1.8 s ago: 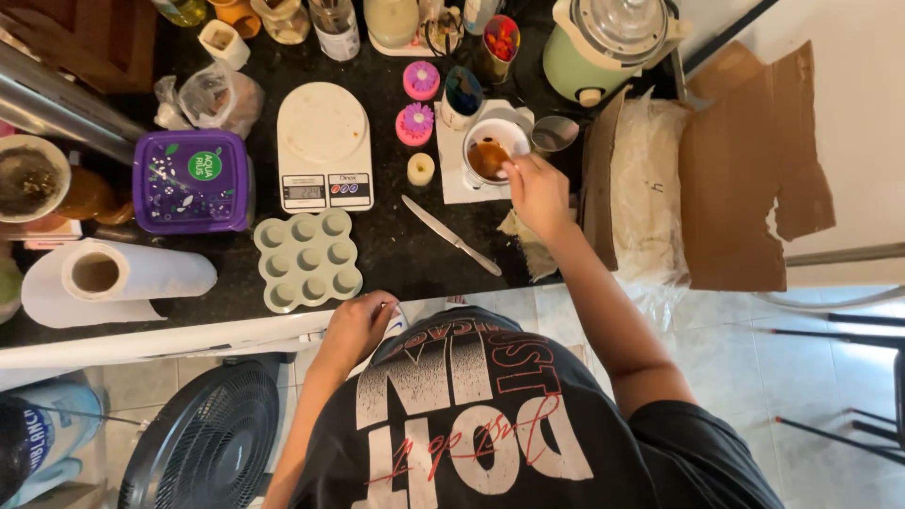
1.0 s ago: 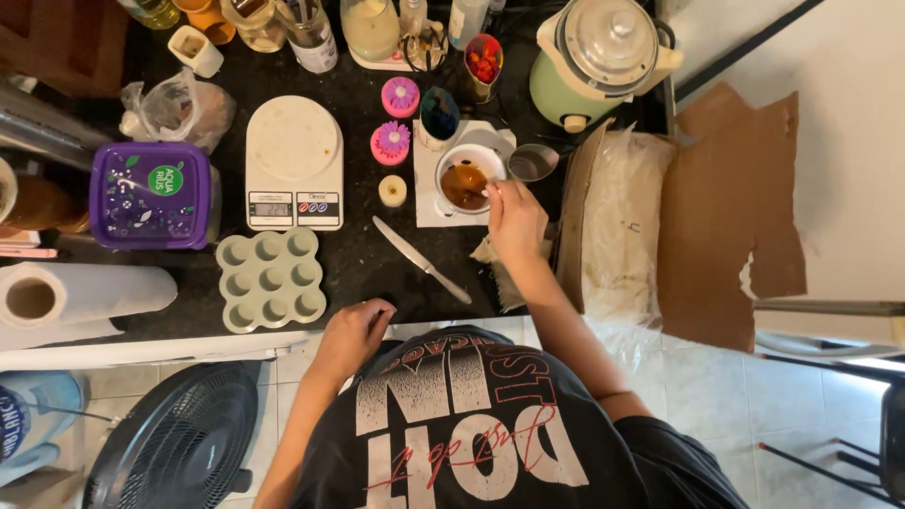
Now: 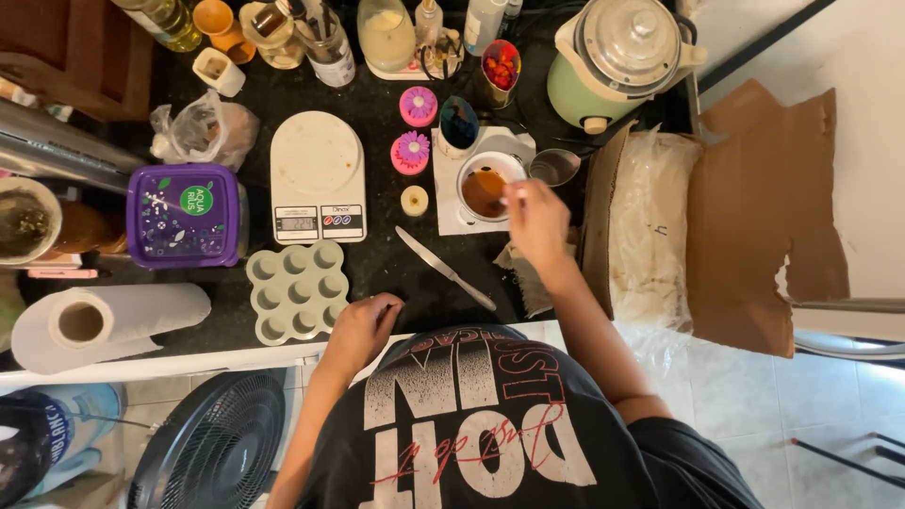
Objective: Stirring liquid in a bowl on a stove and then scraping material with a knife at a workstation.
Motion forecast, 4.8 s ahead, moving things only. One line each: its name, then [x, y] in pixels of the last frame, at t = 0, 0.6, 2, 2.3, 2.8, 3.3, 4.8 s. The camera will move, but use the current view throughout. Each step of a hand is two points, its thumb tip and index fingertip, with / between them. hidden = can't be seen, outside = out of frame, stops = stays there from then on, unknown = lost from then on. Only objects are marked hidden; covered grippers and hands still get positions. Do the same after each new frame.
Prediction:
left hand: [399, 310]/[403, 307] [399, 312]/[403, 309] [394, 322]/[396, 318] [416, 307]/[417, 304] [455, 258]/[456, 229] [456, 268]/[448, 252] [413, 327]/[408, 325]

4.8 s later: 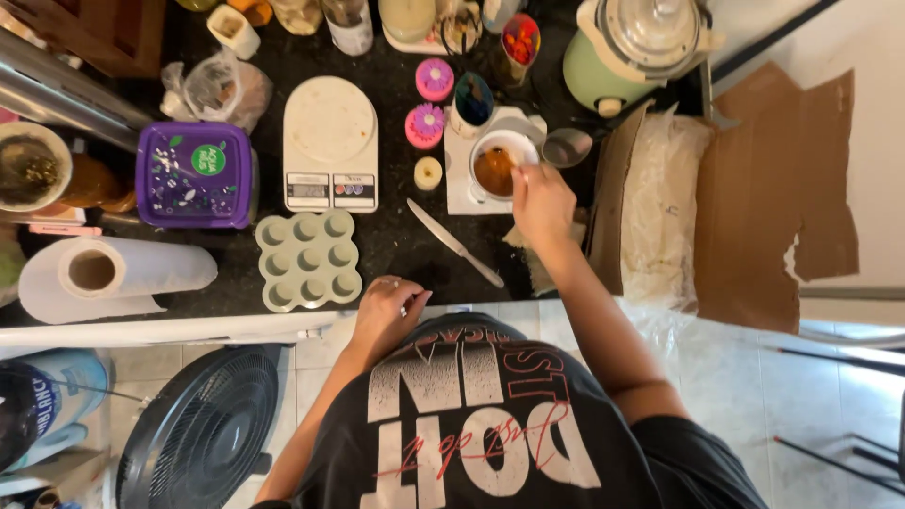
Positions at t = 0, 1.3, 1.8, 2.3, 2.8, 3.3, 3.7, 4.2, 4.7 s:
small stirring stick: [513, 167] [514, 169] [498, 180] [512, 166] [500, 179] [514, 171] [498, 182] [518, 168] [501, 173]
right hand: [511, 171]/[520, 174] [513, 173]/[523, 177] [498, 183]/[503, 187] [512, 168]/[519, 170] [501, 180]/[506, 184] [512, 176]/[520, 181] [500, 179]/[503, 186] [514, 168]/[523, 173] [500, 175]/[502, 175]

